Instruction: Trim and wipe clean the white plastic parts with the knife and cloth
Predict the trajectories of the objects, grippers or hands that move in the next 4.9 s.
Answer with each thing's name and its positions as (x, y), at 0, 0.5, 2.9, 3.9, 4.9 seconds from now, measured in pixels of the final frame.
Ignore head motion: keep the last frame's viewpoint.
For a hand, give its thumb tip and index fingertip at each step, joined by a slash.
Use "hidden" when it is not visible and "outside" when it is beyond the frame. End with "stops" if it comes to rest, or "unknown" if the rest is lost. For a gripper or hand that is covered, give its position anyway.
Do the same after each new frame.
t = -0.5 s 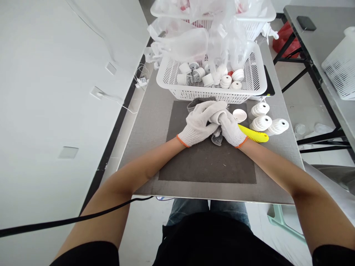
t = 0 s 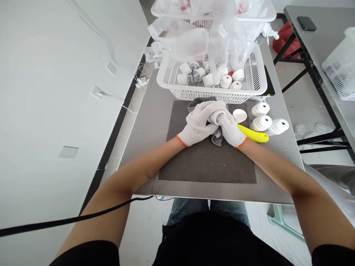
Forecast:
white plastic lamp socket body: (216, 116) (202, 109) (210, 117) (216, 115) (208, 114)
white plastic dome cap: (240, 115) (240, 115) (240, 115) (240, 115) (220, 120)
left hand: (214, 123)/(217, 107) (202, 104)/(208, 104) (207, 102)/(214, 110) (211, 104)/(216, 104) (199, 114)/(205, 107)
right hand: (211, 112)/(206, 112) (202, 119)/(208, 111) (211, 107)/(215, 117) (219, 99)/(217, 121) (238, 117)/(238, 114)

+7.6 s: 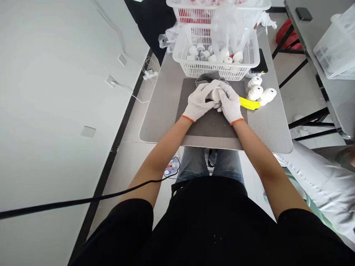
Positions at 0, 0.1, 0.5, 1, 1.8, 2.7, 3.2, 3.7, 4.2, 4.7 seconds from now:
left hand: (214, 103)/(215, 84) (214, 103)/(216, 85) (212, 104)/(216, 85) (218, 102)/(217, 88) (212, 87)/(211, 97) (214, 99)/(215, 91) (217, 96)/(214, 91) (218, 106)/(217, 89) (216, 105)/(215, 87) (215, 100)/(213, 94)
right hand: (217, 89)/(216, 85) (217, 89)/(217, 86) (209, 93)/(209, 90) (220, 82)/(209, 95) (208, 95)/(211, 88) (214, 87)/(214, 102) (213, 90)/(212, 87) (213, 88)/(217, 103) (217, 89)/(211, 91) (206, 101)/(211, 88)

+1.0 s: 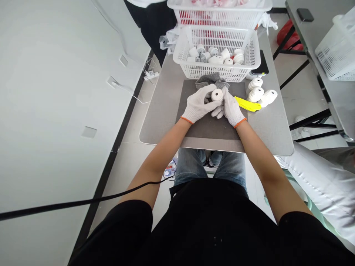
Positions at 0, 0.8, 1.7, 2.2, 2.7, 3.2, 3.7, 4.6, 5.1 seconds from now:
left hand: (218, 103)/(217, 89) (212, 88)/(212, 98) (215, 101)/(215, 93) (217, 97)/(214, 92) (218, 107)/(217, 91) (216, 106)/(215, 89) (215, 101)/(213, 95) (209, 89)/(207, 82) (207, 95)/(204, 87)
right hand: (220, 84)/(209, 96) (208, 97)/(211, 90) (214, 89)/(215, 104) (214, 92)/(213, 88) (213, 89)/(217, 105) (217, 90)/(212, 92) (206, 103)/(211, 89) (224, 79)/(220, 94) unknown

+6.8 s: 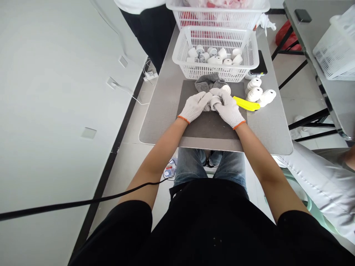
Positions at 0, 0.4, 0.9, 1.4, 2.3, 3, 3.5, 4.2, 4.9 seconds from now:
white plastic lamp socket body: (215, 103) (216, 103) (219, 97) (214, 99) (216, 104) (209, 100) (213, 100) (221, 93) (216, 98)
left hand: (210, 93)/(202, 104) (210, 93)/(201, 104) (218, 105)/(214, 88) (209, 89)/(206, 98) (213, 96)/(213, 92) (206, 88)/(201, 104) (211, 90)/(208, 98) (212, 102)/(215, 90) (213, 98)/(213, 90)
right hand: (211, 100)/(210, 90) (213, 101)/(211, 93) (214, 93)/(215, 89) (209, 96)/(209, 97) unknown

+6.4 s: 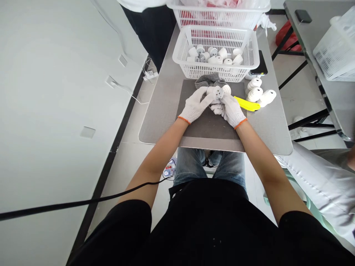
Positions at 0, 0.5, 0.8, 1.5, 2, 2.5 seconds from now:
white plastic lamp socket body: (217, 94) (215, 96) (213, 96) (208, 102) (214, 98) (208, 97)
left hand: (215, 95)/(211, 94) (211, 92)/(212, 98) (214, 96)/(213, 98) (209, 90)/(207, 100) (212, 89)/(210, 98) (208, 88)/(208, 95)
right hand: (212, 87)/(214, 96) (211, 87)/(211, 97) (214, 81)/(213, 102) (220, 87)/(219, 89) (215, 91)/(214, 87) (222, 87)/(219, 86)

